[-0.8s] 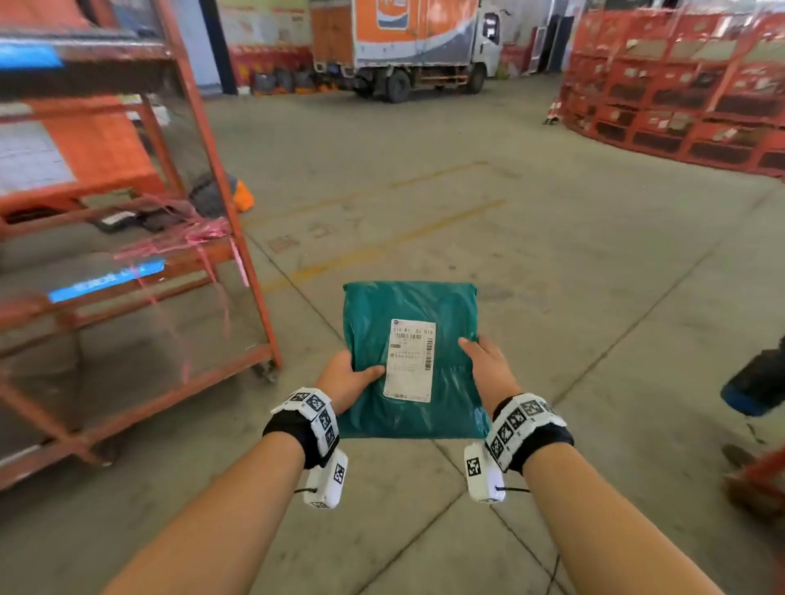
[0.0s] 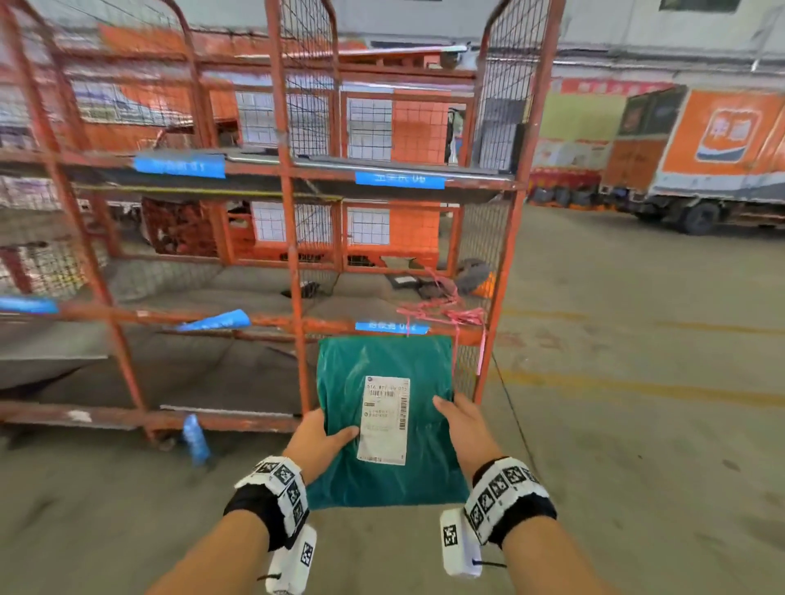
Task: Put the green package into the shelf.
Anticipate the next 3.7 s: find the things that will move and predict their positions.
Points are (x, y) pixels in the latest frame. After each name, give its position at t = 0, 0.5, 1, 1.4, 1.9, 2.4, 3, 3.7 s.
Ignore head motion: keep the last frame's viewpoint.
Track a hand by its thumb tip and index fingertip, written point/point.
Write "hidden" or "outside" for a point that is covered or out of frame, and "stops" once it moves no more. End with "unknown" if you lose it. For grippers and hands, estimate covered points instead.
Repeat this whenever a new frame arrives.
green plastic package with white label: (386, 421) (323, 337) (363, 276) (352, 221) (341, 175) (348, 163) (369, 149) (375, 149)
left hand: (359, 428)/(349, 413) (293, 345)/(288, 337) (341, 288)/(334, 274) (346, 252)/(338, 218) (331, 193)/(328, 179) (327, 196)/(338, 174) (348, 153)/(347, 141) (347, 152)/(353, 148)
right hand: (430, 398)/(424, 394) (349, 374)/(370, 319) (386, 303)/(398, 255) (379, 246)/(390, 204) (364, 203)/(381, 169) (373, 181)/(373, 164) (388, 137)/(395, 139) (398, 162)/(397, 150)

